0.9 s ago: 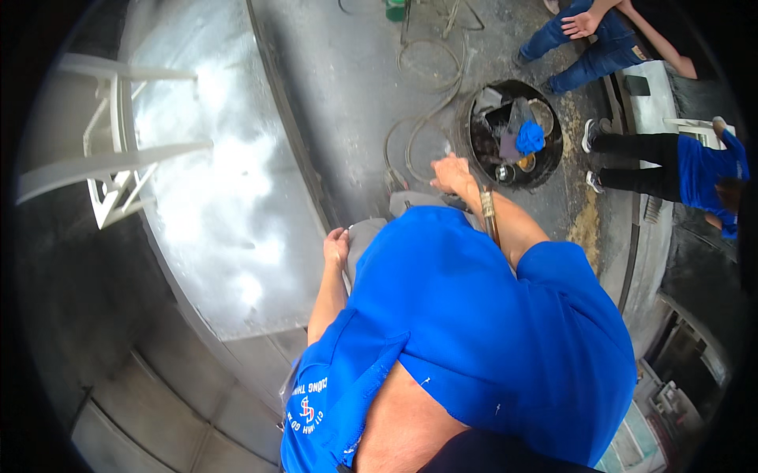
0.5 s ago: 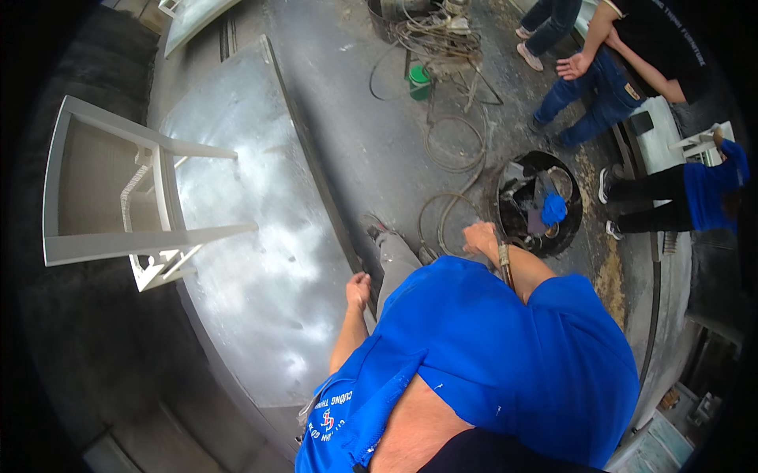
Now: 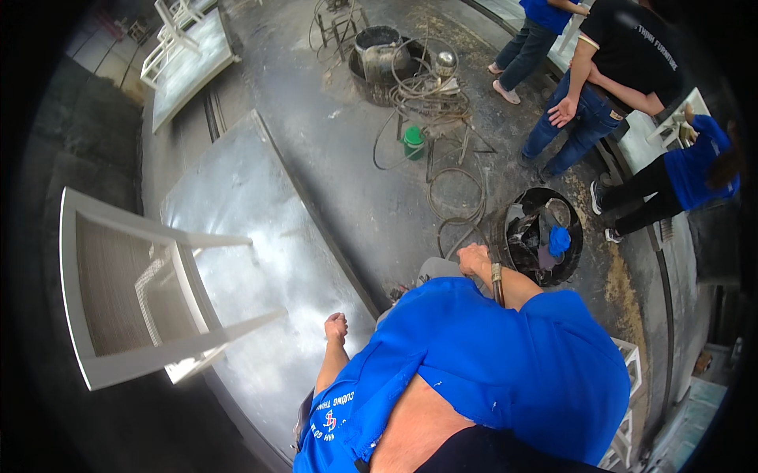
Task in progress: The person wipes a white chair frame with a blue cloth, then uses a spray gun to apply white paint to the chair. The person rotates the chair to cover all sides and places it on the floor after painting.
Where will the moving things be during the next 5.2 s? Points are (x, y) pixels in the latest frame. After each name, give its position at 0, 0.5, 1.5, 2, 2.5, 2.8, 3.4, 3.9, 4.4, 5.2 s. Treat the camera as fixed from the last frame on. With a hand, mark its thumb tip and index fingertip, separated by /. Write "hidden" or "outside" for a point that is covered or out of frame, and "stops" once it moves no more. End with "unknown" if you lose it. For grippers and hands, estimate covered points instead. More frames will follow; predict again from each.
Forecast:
metal spray gun with hose: (469, 251) (454, 214) (460, 188) (446, 187) (459, 193) (457, 193) (456, 189) (447, 186) stops
left hand: (344, 313)/(343, 314) (358, 267)/(356, 267) (361, 241)/(356, 244) (357, 223)/(354, 227) (362, 241)/(359, 245) (361, 230)/(358, 234) (363, 233)/(361, 237) (354, 220)/(352, 224) (365, 197)/(362, 204) (362, 206)/(360, 213)
right hand: (462, 267)/(464, 258) (450, 225)/(454, 219) (454, 199)/(460, 194) (440, 200)/(443, 196) (453, 204)/(457, 198) (451, 203)/(455, 198) (451, 201)/(452, 194) (449, 199)/(447, 196) stops

